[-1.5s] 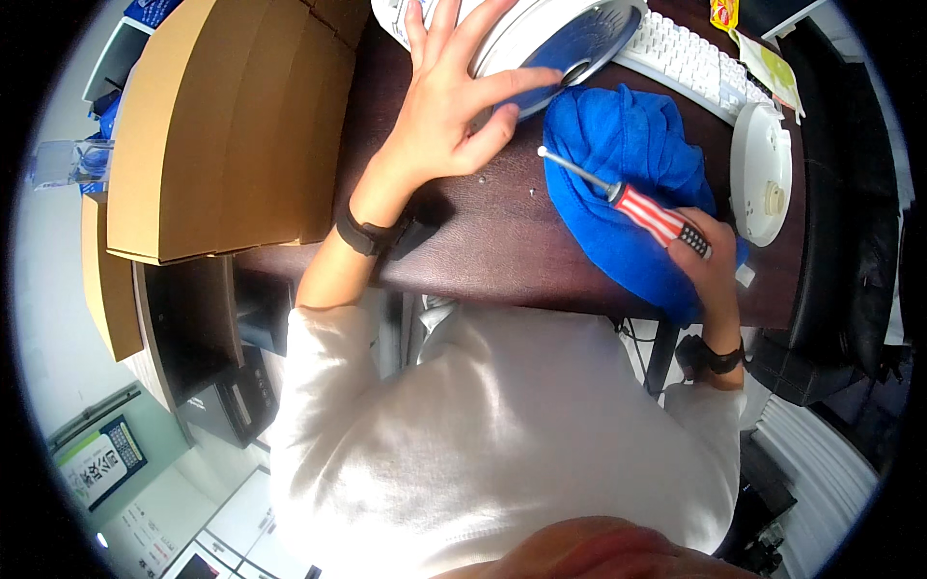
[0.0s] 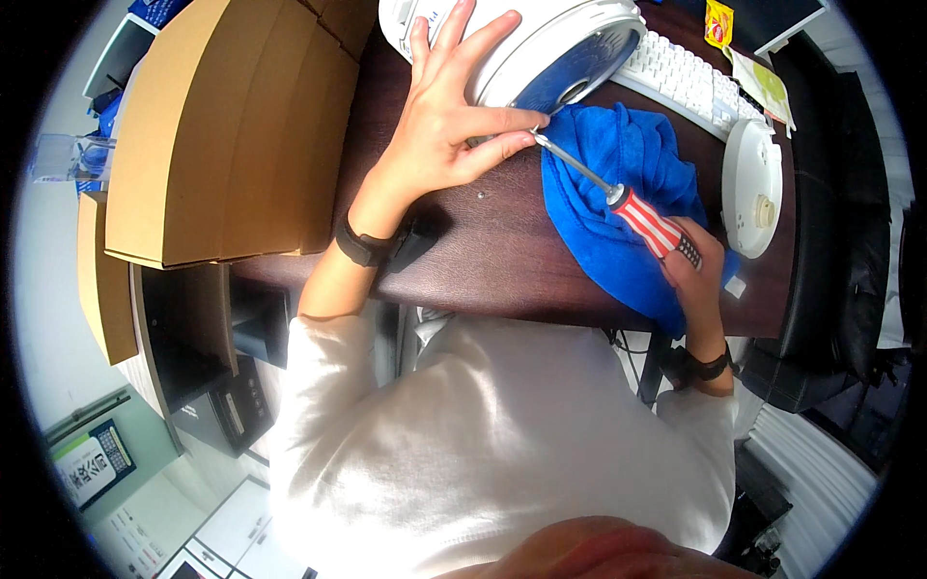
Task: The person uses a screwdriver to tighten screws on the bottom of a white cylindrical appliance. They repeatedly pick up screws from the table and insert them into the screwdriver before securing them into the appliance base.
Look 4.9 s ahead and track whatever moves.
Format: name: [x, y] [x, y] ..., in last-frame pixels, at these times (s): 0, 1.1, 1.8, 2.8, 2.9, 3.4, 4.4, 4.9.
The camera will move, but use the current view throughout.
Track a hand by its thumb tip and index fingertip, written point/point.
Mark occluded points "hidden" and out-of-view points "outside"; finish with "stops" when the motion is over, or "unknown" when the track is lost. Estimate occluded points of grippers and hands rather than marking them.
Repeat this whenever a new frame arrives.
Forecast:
flag-patterned screwdriver: [639, 216] [598, 184] [583, 183] [645, 221] [634, 220] [586, 219] stops
small silver screw: [536, 133] [472, 86] [456, 80] [573, 141] [556, 145] [501, 146] stops
left hand: [529, 142]/[541, 120] [468, 93]/[497, 77] [451, 89]/[492, 74] [502, 85]/[519, 40] [499, 81]/[512, 35] [537, 79]/[552, 3] [539, 73]/[566, 6] [536, 71]/[565, 4]
right hand: [662, 253]/[658, 224] [625, 235]/[625, 194] [596, 237]/[606, 186] [655, 259]/[655, 233] [649, 261]/[651, 234] [600, 261]/[614, 231] [617, 242]/[609, 257] [627, 240]/[600, 257]

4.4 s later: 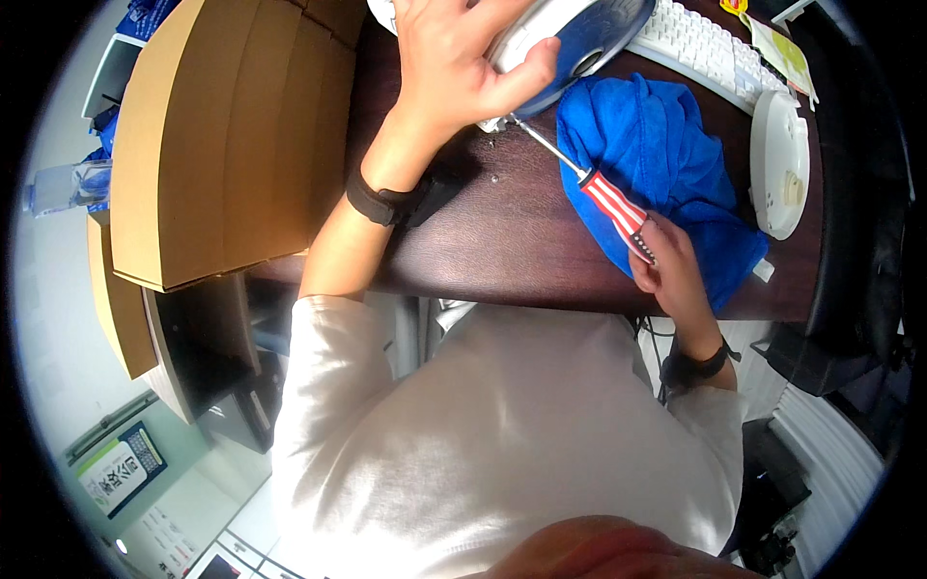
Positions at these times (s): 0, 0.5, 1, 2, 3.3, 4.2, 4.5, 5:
right hand: [641, 225]/[633, 240] [652, 222]/[624, 240] [642, 241]/[624, 253] [667, 232]/[637, 250] [667, 225]/[630, 245] [660, 237]/[623, 250] [657, 237]/[619, 254] [663, 233]/[625, 237]

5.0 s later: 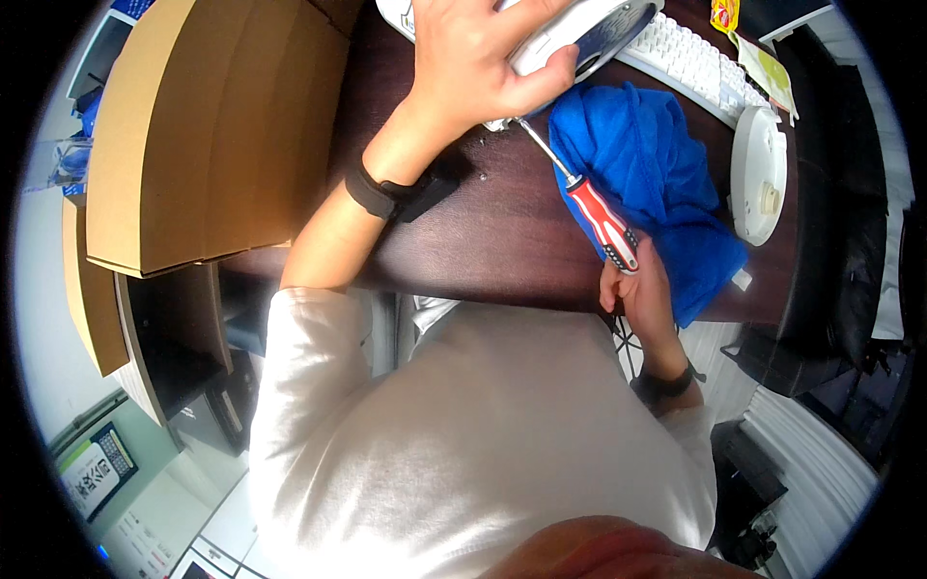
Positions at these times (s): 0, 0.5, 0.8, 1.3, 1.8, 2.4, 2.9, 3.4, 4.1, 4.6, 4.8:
flag-patterned screwdriver: [591, 204] [599, 197] [599, 198] [593, 203] [595, 201] [592, 203] [585, 208] [586, 206] [620, 207] [652, 144] [657, 163]
white cylindrical appliance: [526, 26] [524, 27] [524, 27] [524, 27] [524, 27] [525, 27] [526, 25] [525, 25] [530, 22] [546, 17] [545, 11]
right hand: [645, 236]/[608, 239] [617, 239]/[620, 223] [619, 240]/[621, 223] [615, 239]/[609, 237] [604, 247]/[607, 223] [604, 238]/[596, 217] [612, 234]/[584, 229] [592, 246]/[607, 231] [631, 252]/[640, 225] [656, 181]/[651, 168] [661, 203]/[663, 187]

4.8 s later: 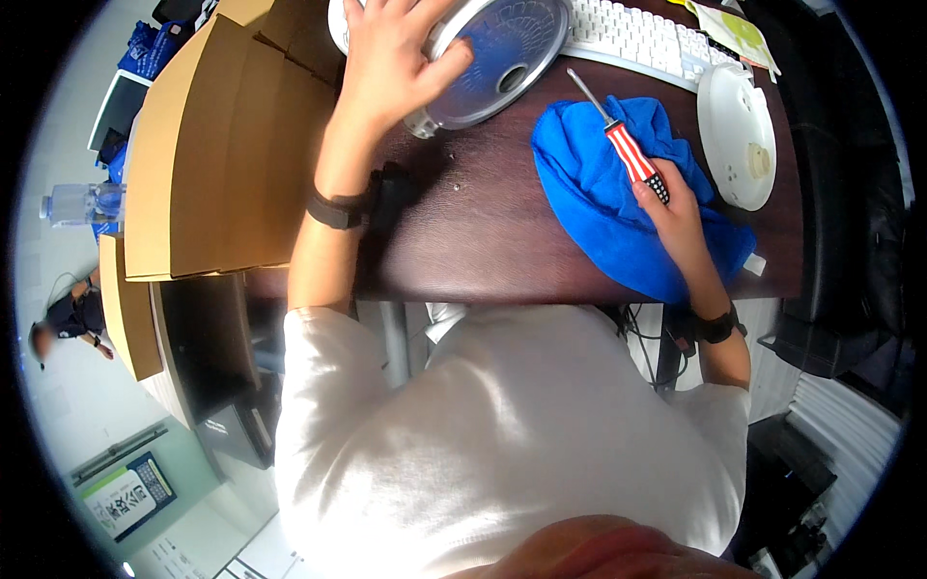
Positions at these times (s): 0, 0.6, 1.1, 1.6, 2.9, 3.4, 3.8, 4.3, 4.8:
flag-patterned screwdriver: [626, 146] [621, 139] [614, 104] [606, 115] [600, 143] [581, 142] [582, 136] [573, 122] [569, 122]
white cylindrical appliance: [456, 32] [452, 36] [446, 45] [433, 61] [448, 25] [444, 23] [446, 10] outside [438, 1]
small silver screw: hidden hidden hidden [533, 54] [468, 58] [452, 58] [461, 56] [447, 24] [446, 28]
left hand: [471, 47]/outside [471, 2]/outside [473, 30]/outside [438, 52]/outside [473, 97]/[445, 54] [457, 65]/[445, 50] [441, 25]/[463, 18] [430, 19]/[466, 13] [429, 21]/[464, 15]
right hand: [635, 185]/[638, 169] [636, 177]/[638, 161] [627, 136]/[629, 125] [621, 147]/[629, 132] [631, 179]/[608, 155] [611, 177]/[592, 156] [612, 176]/[598, 148] [597, 165]/[588, 135] [587, 171]/[592, 130]

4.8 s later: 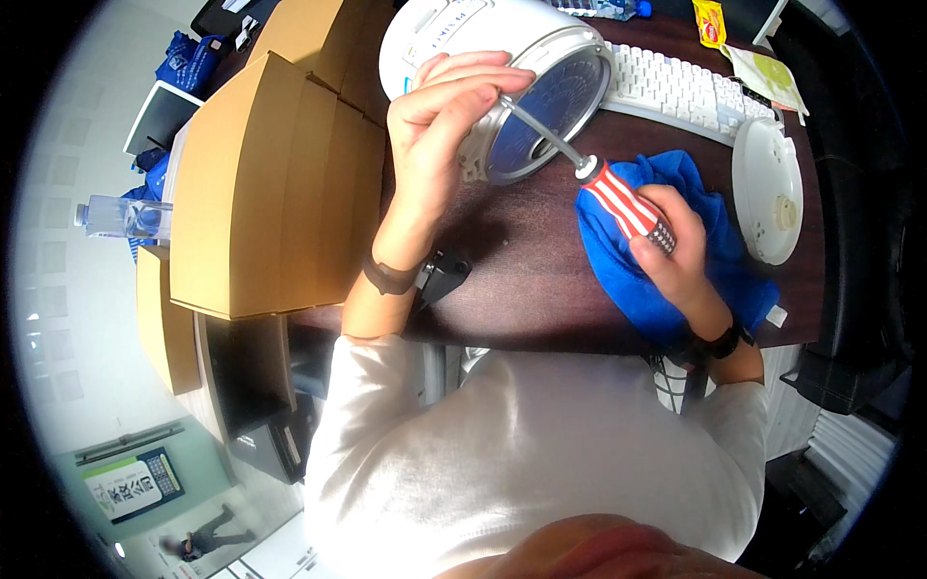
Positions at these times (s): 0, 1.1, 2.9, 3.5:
flag-patterned screwdriver: [613, 191] [611, 197] [602, 237] [598, 234]
small silver screw: [501, 97] [503, 100] [521, 182] [520, 179]
right hand: [627, 241]/[634, 199] [635, 239]/[621, 215] [616, 269]/[628, 243] [613, 264]/[620, 246]

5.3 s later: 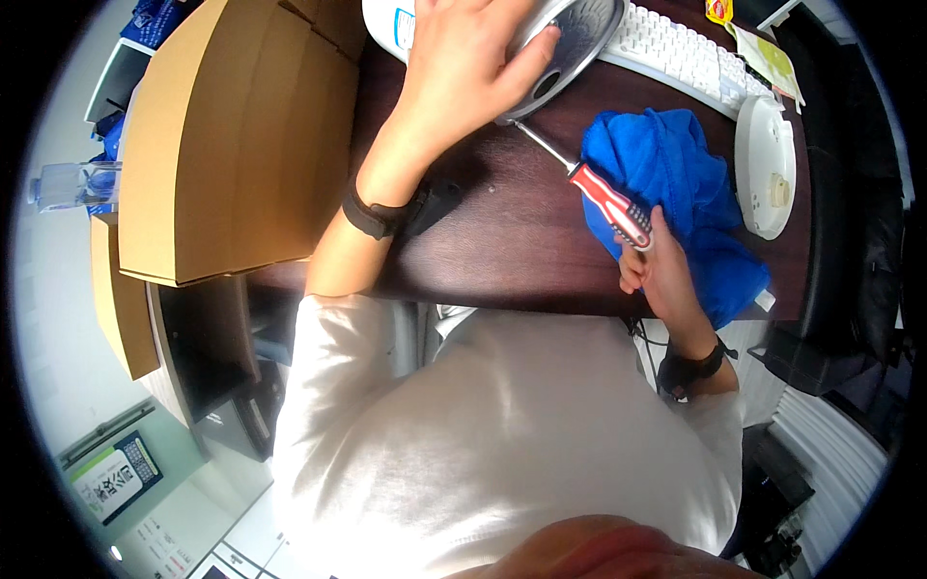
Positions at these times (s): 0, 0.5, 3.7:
right hand: [648, 213]/[620, 236] [639, 213]/[618, 240] [631, 227]/[612, 235]

